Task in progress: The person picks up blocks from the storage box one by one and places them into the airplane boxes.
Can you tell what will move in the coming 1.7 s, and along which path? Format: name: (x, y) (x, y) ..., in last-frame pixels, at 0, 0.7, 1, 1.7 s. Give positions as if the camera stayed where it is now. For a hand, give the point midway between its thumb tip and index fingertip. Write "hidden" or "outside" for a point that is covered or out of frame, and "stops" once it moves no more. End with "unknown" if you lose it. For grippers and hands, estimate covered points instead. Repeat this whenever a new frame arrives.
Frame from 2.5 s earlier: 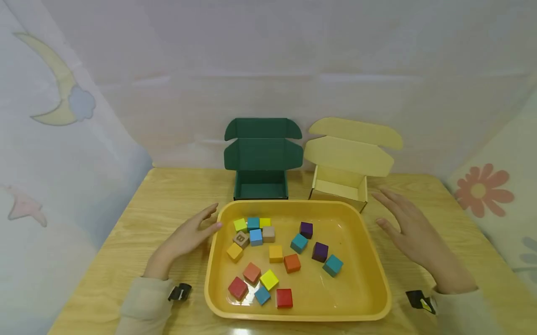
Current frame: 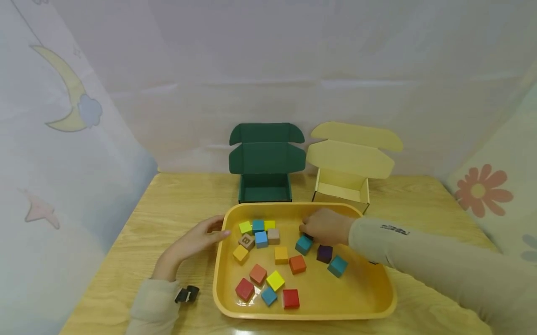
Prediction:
purple cube block: hidden hidden (313, 230) (325, 213)
right hand: (315, 238) (317, 235) (320, 232) (330, 216)

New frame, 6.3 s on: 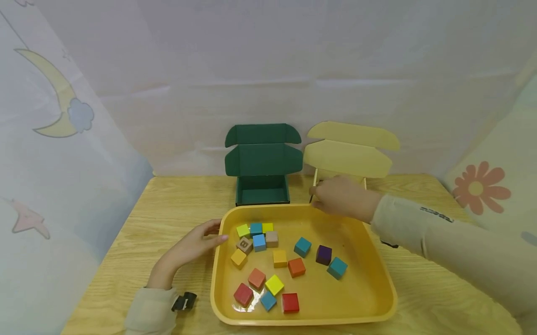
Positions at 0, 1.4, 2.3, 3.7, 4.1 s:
teal cube block: (302, 247) (302, 247) (300, 251) (307, 232) (310, 220)
right hand: (320, 204) (309, 249) (308, 249) (316, 234) (319, 222)

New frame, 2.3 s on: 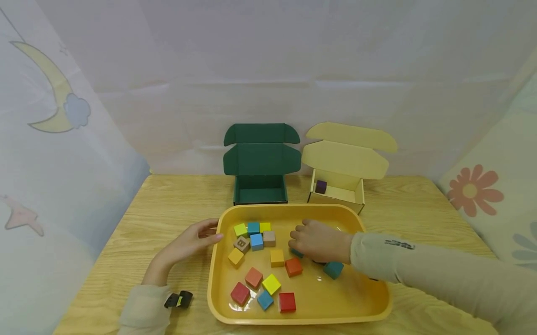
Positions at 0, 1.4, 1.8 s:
teal cube block: (297, 250) (304, 232) (308, 220)
right hand: (305, 249) (314, 234) (317, 222)

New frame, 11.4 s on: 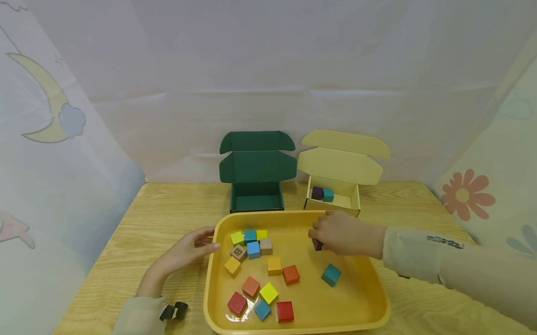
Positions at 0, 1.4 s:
purple cube block: (318, 244) (339, 196)
right hand: (327, 245) (343, 199)

